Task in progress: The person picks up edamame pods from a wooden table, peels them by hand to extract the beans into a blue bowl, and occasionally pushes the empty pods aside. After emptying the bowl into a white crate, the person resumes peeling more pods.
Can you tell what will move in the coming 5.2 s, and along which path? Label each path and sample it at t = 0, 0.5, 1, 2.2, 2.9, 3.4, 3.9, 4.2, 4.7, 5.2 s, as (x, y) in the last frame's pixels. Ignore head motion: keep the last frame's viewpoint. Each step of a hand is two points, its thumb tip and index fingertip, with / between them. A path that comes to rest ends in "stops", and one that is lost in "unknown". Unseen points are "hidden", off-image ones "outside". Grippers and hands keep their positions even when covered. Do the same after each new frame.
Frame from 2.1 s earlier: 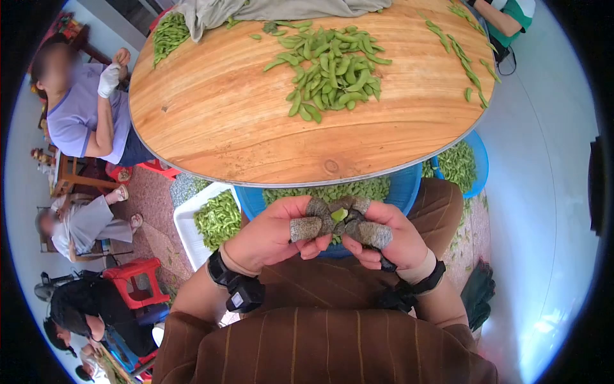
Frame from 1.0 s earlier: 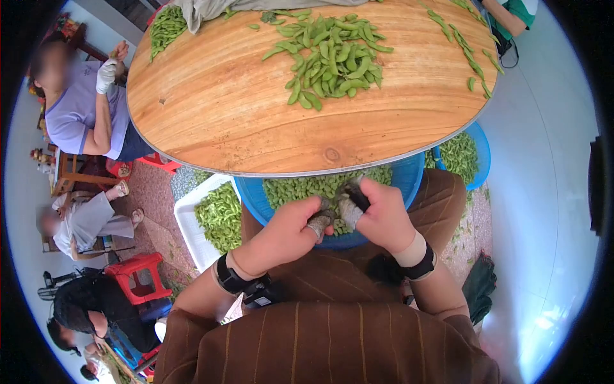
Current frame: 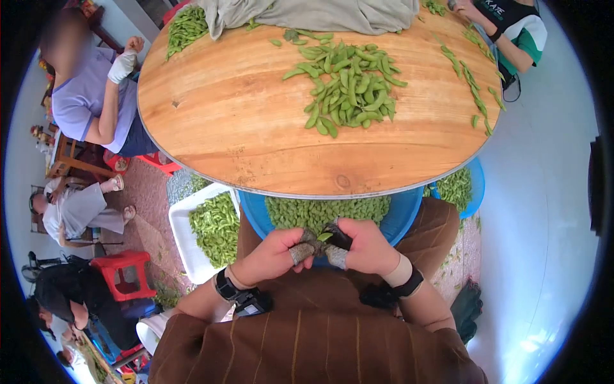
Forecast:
small black peeling tool: (338, 236) (342, 229) (357, 233) (361, 229) (370, 271) (348, 239) (336, 233) (333, 228) (344, 226) (363, 220)
green edamame pod: hidden hidden hidden (340, 214) (335, 225) (320, 238) (322, 243) (313, 239) hidden hidden
green edamame pod: hidden hidden hidden (288, 125) (288, 125) (288, 125) (288, 125) (288, 125) (288, 125) (281, 135)
left hand: (312, 247)/(313, 254) (229, 240)/(223, 234) (297, 133)/(307, 118) (332, 235)/(338, 233) (319, 244)/(318, 230) (306, 246)/(309, 250) (313, 249)/(311, 245) (299, 246)/(302, 243) (238, 181)/(239, 168) (261, 151)/(267, 139)
right hand: (330, 255)/(332, 240) (332, 239)/(339, 234) (349, 240)/(352, 237) (350, 242)/(348, 225) (346, 236)/(335, 231) (338, 247)/(332, 241) (336, 247)/(344, 236) (334, 240)/(340, 231) (345, 231)/(345, 224) (358, 233)/(362, 227)

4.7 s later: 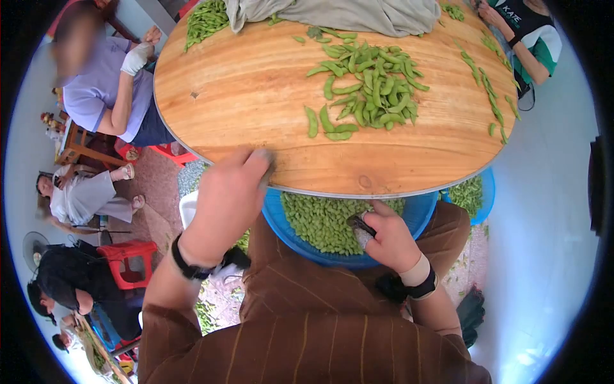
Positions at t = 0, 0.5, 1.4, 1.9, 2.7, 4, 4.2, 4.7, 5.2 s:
small black peeling tool: (362, 226) (381, 221) (381, 222) (380, 223) (385, 252) (383, 226) (364, 229) (367, 228) (383, 227)
green edamame pod: (312, 122) (305, 132) (362, 209) (361, 208) (356, 215) (358, 235) hidden hidden hidden
green edamame pod: (325, 119) (325, 119) (325, 119) (325, 119) (325, 119) (325, 119) (325, 119) (325, 119) (337, 165)
left hand: (261, 176)/(262, 163) (285, 147)/(291, 135) (335, 228)/(344, 218) (332, 233)/(340, 218) (344, 219)/(342, 215) (354, 244)/(356, 253) (313, 239)/(308, 236) (304, 161)/(313, 148) (318, 189)/(329, 164)
right hand: (362, 231)/(363, 224) (376, 234)/(379, 228) (375, 234)/(367, 224) (375, 237)/(365, 227) (374, 233)/(361, 227) (370, 243)/(366, 234) (353, 241)/(363, 232) (363, 235)/(373, 231) (374, 239)/(370, 222)

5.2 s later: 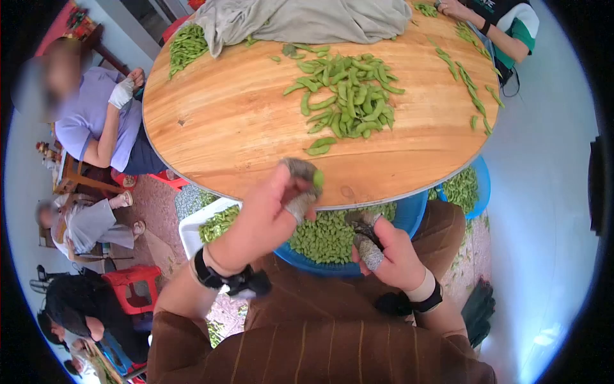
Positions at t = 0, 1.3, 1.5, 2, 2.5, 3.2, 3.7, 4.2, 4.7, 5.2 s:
small black peeling tool: (368, 233) (366, 237) (366, 231) (361, 229) (352, 235) (363, 238) (375, 220) (363, 219) (363, 232) (369, 260)
green edamame pod: (318, 179) (343, 223) (347, 230) (318, 239) hidden hidden hidden hidden hidden hidden
pair of green edamame pods: (320, 146) (320, 146) (320, 146) (320, 146) (320, 146) (316, 146) (347, 220) (335, 218) (340, 225) (341, 255)
left hand: (301, 203)/(308, 178) (323, 239)/(334, 225) (322, 250)/(342, 235) (295, 249)/(315, 236) (289, 206)/(293, 191) (304, 164)/(306, 157) (330, 235)/(339, 222) (314, 238)/(328, 227) (322, 242)/(330, 232) (326, 244)/(334, 246)
right hand: (360, 246)/(355, 230) (352, 248)/(356, 232) (351, 246)/(366, 230) (358, 239)/(365, 233) (355, 245)/(359, 237) (360, 248)/(364, 241) (359, 213)/(352, 207) (350, 233)/(346, 218) (359, 251)/(344, 223) (357, 257)/(339, 245)

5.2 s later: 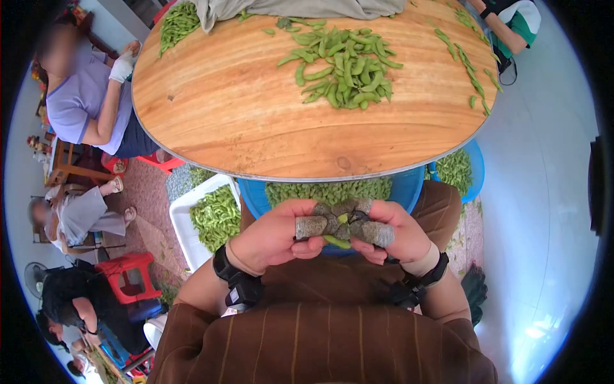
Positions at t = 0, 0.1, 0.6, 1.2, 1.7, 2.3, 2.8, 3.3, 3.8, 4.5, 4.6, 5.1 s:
small black peeling tool: (369, 235) (366, 225) (362, 220) (360, 211) (370, 213) (368, 213) (359, 211) (382, 251) (363, 236) (356, 211) (359, 209) (356, 194)
pair of green edamame pods: (339, 230) (337, 229) (336, 237) (337, 229) (304, 204) (340, 228) (337, 203) (340, 219) (337, 204) (330, 215) hidden hidden
left hand: (323, 217)/(331, 220) (324, 218)/(332, 222) (329, 218)/(332, 228) (332, 212)/(332, 219) (304, 213)/(304, 215) (337, 234)/(338, 241) (327, 219)/(328, 223) (326, 230)/(335, 234) (327, 215)/(323, 210) (317, 227)/(322, 229) (317, 224)/(319, 225) (316, 216)/(319, 217)
right hand: (356, 231)/(337, 219) (350, 233)/(340, 215) (353, 231)/(357, 222) (350, 222)/(358, 213) (351, 213)/(350, 215) (351, 213)/(351, 213) (356, 222)/(346, 216) (358, 224)/(345, 222) (349, 217)/(343, 218) (350, 223)/(359, 212) (349, 220)/(358, 211) (351, 205)/(359, 198)

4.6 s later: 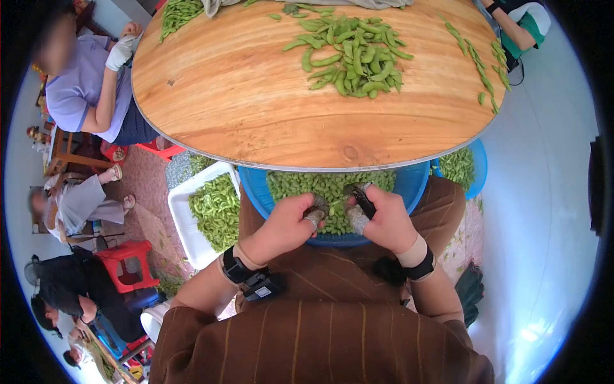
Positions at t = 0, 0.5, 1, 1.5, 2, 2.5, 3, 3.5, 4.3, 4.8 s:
small black peeling tool: (364, 202) (361, 186) (362, 200) (372, 210) (361, 212) (400, 183) (377, 202) (375, 201) (372, 205) (386, 231)
green edamame pod: hidden hidden hidden hidden (296, 89) (361, 187) (353, 186) (354, 192) (353, 194) (355, 196)
left hand: (320, 216)/(322, 217) (319, 207)/(322, 209) (218, 210)/(218, 200) (298, 50)/(304, 41) (288, 102)/(287, 89) (342, 197)/(346, 190) (339, 196)/(348, 184) (325, 207)/(334, 198) (342, 215)/(335, 204) (336, 212)/(336, 208)
right hand: (353, 213)/(362, 204) (355, 197)/(364, 190) (360, 208)/(368, 202) (371, 219)/(378, 212) (362, 225)/(367, 215) (378, 193)/(374, 179) (370, 216)/(362, 199) (370, 219)/(356, 191) (364, 213)/(356, 204) (379, 199)/(367, 195)

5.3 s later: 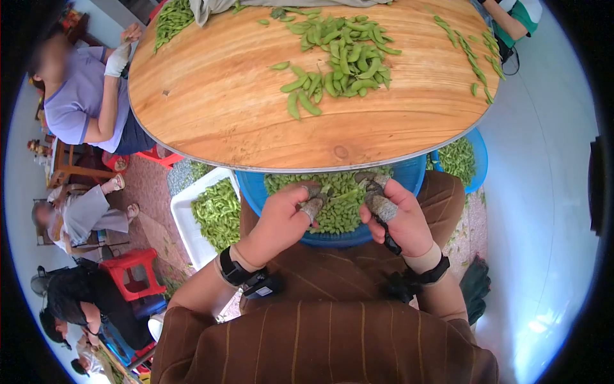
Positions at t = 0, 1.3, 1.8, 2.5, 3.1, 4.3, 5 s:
small black peeling tool: (382, 223) (356, 210) (360, 203) (354, 205) (354, 197) (370, 194) (360, 201)
green edamame pod: (326, 192) (337, 212) (334, 204) (333, 207) hidden hidden hidden
green edamame pod: (293, 106) (293, 106) (293, 106) (293, 106) (293, 106) (340, 205) (340, 190)
left hand: (314, 201)/(326, 194) (328, 224)/(325, 223) (325, 218)/(324, 221) (322, 211)/(322, 223) (212, 224)/(204, 222) (328, 215)/(325, 205) (321, 208)/(325, 200)
right hand: (372, 196)/(362, 193) (343, 227)/(351, 216) (347, 207)/(347, 213) (342, 216)/(345, 207) (344, 207)/(350, 206) (355, 204)/(354, 202) (356, 216)/(345, 203)

